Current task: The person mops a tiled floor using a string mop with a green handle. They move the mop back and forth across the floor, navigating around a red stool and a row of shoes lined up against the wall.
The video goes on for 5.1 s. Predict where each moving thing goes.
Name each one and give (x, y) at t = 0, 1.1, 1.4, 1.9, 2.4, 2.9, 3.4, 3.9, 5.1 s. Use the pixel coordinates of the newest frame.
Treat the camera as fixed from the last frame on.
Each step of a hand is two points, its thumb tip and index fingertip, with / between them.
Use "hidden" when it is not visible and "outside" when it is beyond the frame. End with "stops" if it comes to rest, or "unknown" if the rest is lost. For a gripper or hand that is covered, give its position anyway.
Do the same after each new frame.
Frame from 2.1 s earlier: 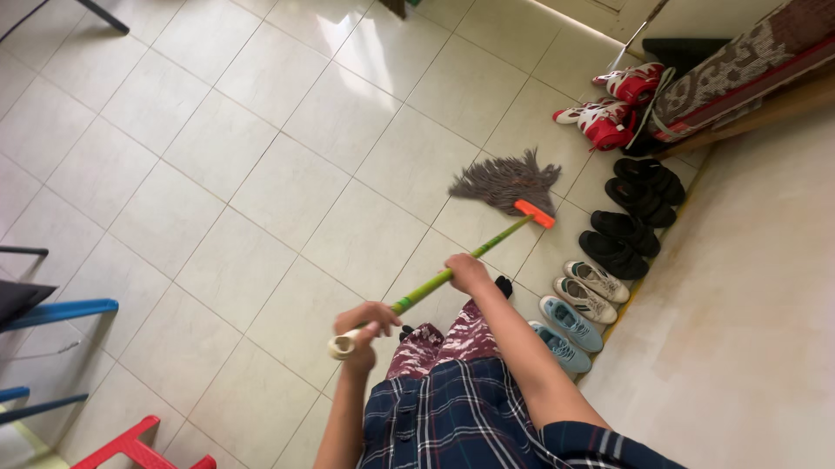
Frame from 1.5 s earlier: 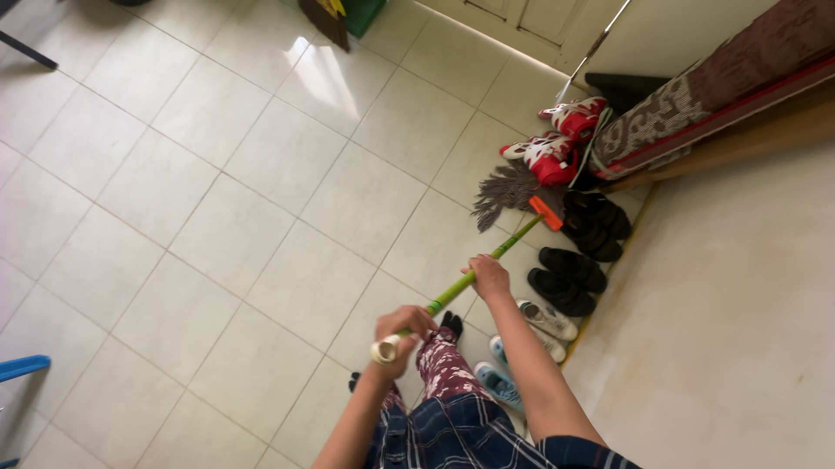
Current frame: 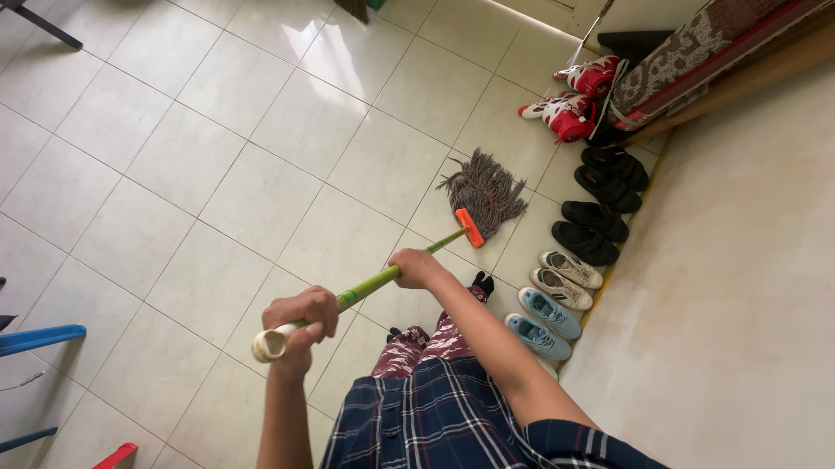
string mop with green handle: (437, 245) (531, 186) (496, 194) (420, 231) (427, 206) (495, 163) (464, 147) (395, 183) (478, 188)
left hand: (318, 330)/(312, 335) (483, 267)/(478, 272) (440, 276)/(433, 284) (284, 273)/(287, 291) (310, 245)/(321, 261) (420, 199)/(427, 213) (374, 180)/(381, 201) (288, 254)/(299, 280) (413, 232)/(424, 244)
right hand: (390, 272)/(396, 276) (485, 224)/(494, 226) (453, 233)/(461, 235) (378, 261)/(383, 258) (403, 238)/(401, 235) (466, 202)/(470, 199) (435, 196)/(432, 196) (372, 233)/(367, 236) (461, 228)/(460, 220)

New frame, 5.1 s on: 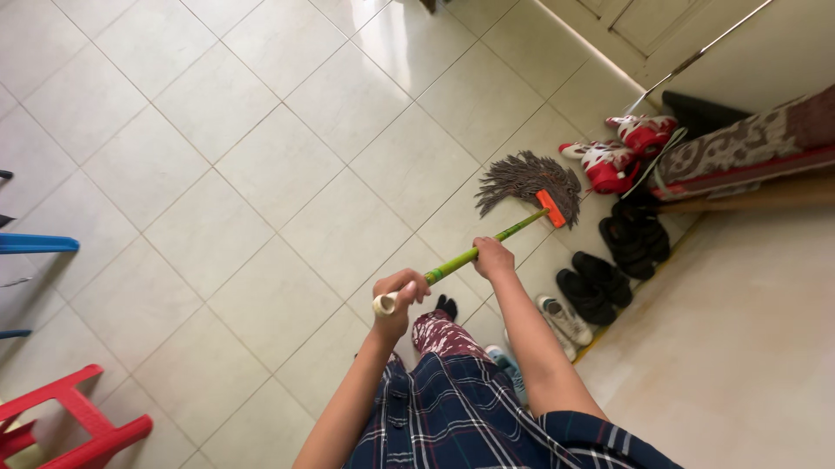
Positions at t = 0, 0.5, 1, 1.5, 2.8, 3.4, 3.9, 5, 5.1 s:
string mop with green handle: (504, 236) (515, 237) (446, 272) (368, 298) (504, 230) (408, 188) (388, 196) (455, 211) (447, 204)
left hand: (412, 284)/(421, 295) (429, 288)/(434, 300) (332, 326)/(338, 340) (190, 383)/(199, 388) (392, 245)/(386, 262) (268, 232)/(273, 252) (238, 236)/(234, 247) (348, 252)/(348, 260) (343, 249)/(339, 258)
right hand: (474, 260)/(476, 250) (487, 266)/(489, 254) (417, 280)/(420, 277) (336, 296)/(340, 296) (461, 242)/(462, 236) (368, 212)/(368, 212) (344, 213)/(356, 219) (413, 224)/(424, 224) (405, 217)/(417, 219)

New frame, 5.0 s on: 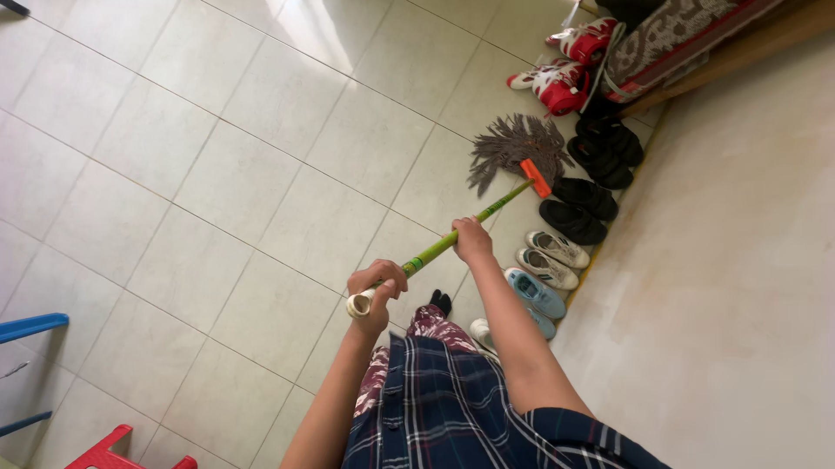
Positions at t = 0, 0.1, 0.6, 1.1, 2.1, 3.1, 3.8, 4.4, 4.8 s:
string mop with green handle: (485, 214) (476, 208) (427, 221) (426, 250) (479, 211) (287, 262) (375, 246) (444, 233) (417, 264)
left hand: (390, 285)/(392, 293) (385, 285)/(383, 293) (309, 292)/(299, 303) (305, 316)/(297, 329) (412, 301)/(404, 317) (160, 407)/(168, 426) (255, 348)/(262, 364) (401, 327)/(403, 337) (344, 371)/(352, 387)
right hand: (444, 236)/(455, 233) (434, 231)/(446, 230) (388, 233)/(399, 236) (388, 260)/(397, 265) (447, 238)/(455, 238) (287, 294)/(294, 292) (354, 274)/(364, 273) (436, 265)/(444, 258) (414, 293)/(417, 290)

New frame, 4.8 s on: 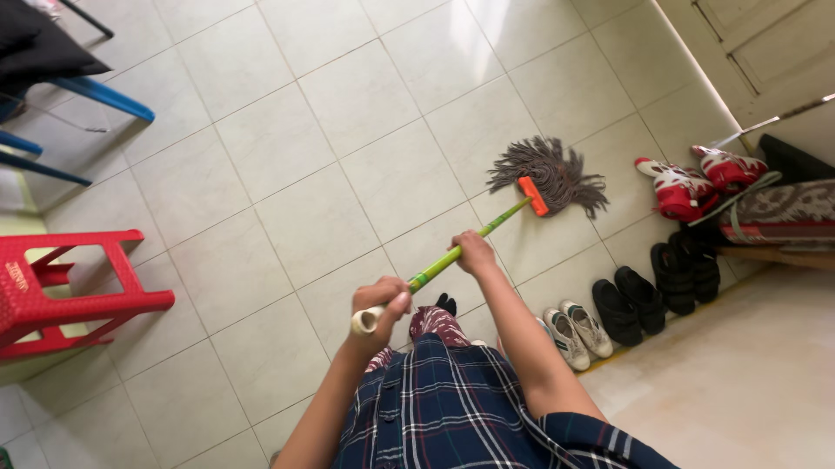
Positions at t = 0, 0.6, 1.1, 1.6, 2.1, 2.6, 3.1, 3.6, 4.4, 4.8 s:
string mop with green handle: (489, 228) (353, 216) (411, 218) (542, 246) (540, 248) (468, 249) (419, 265) (458, 228) (542, 230) (520, 234)
left hand: (402, 297)/(400, 316) (239, 319)/(236, 339) (273, 283)/(272, 301) (470, 296)/(452, 308) (477, 333)/(467, 338) (371, 318)/(359, 327) (288, 308)/(271, 321) (346, 279)/(334, 293) (475, 274)/(465, 279) (439, 275)/(429, 284)
right hand: (451, 252)/(455, 251) (336, 242)/(340, 241) (365, 233)/(380, 238) (476, 250)/(487, 254) (487, 264)/(497, 262) (413, 250)/(428, 255) (370, 252)/(383, 263) (407, 230)/(417, 237) (491, 247)/(499, 250) (468, 246)/(478, 249)

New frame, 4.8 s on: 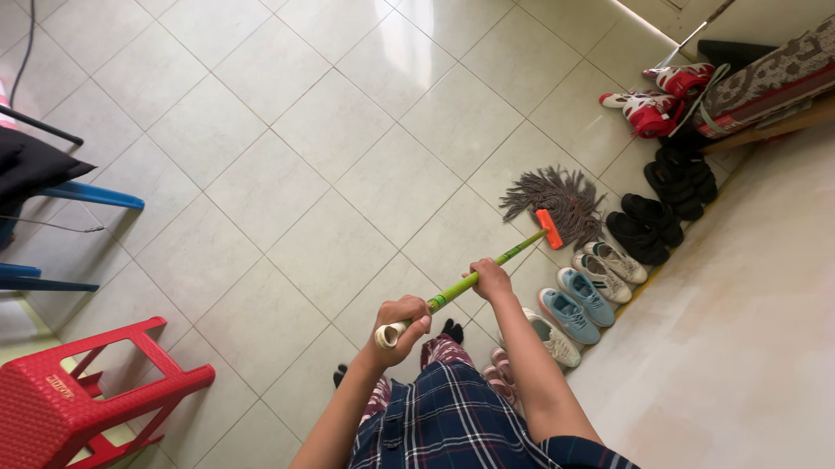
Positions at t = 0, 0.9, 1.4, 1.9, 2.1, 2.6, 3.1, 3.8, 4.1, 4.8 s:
string mop with green handle: (506, 255) (345, 300) (442, 290) (534, 287) (519, 293) (462, 306) (376, 305) (367, 284) (408, 262) (453, 257)
left hand: (425, 320)/(417, 331) (166, 373)/(165, 387) (302, 344)/(302, 354) (466, 369)/(455, 374) (453, 373)/(444, 381) (354, 362)/(351, 380) (200, 340)/(217, 364) (150, 352)/(213, 348) (233, 352)/(283, 349) (334, 363)/(362, 355)
right hand: (463, 275)/(474, 275) (317, 304)/(330, 309) (398, 293)/(407, 298) (504, 310)/(501, 306) (478, 311)/(487, 309) (431, 306)/(429, 306) (358, 298)/(355, 298) (348, 287)/(353, 290) (397, 278)/(396, 275) (426, 279)/(435, 277)

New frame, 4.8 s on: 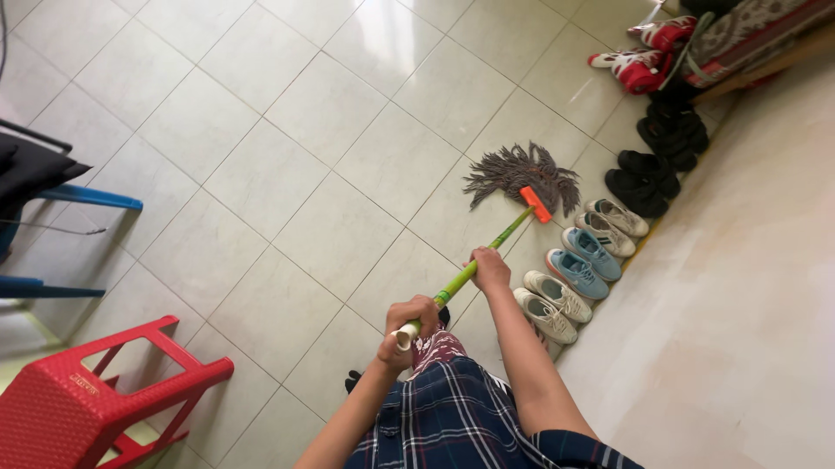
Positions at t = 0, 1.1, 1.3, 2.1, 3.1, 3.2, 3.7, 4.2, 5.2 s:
string mop with green handle: (498, 240) (404, 263) (414, 262) (479, 246) (340, 261) (326, 265) (349, 245) (422, 231) (355, 267)
left hand: (397, 337)/(417, 333) (232, 340)/(260, 346) (247, 331)/(268, 341) (342, 311)/(360, 327) (145, 405)/(179, 402) (113, 407)/(151, 403) (174, 367)/(193, 367) (299, 340)/(311, 344) (196, 394)/(213, 398)
right hand: (464, 266)/(474, 264) (379, 273)/(388, 276) (390, 272)/(396, 275) (446, 262)/(452, 265) (327, 280)/(334, 282) (317, 287)/(320, 287) (346, 273)/(343, 272) (418, 261)/(416, 257) (365, 291)/(361, 288)

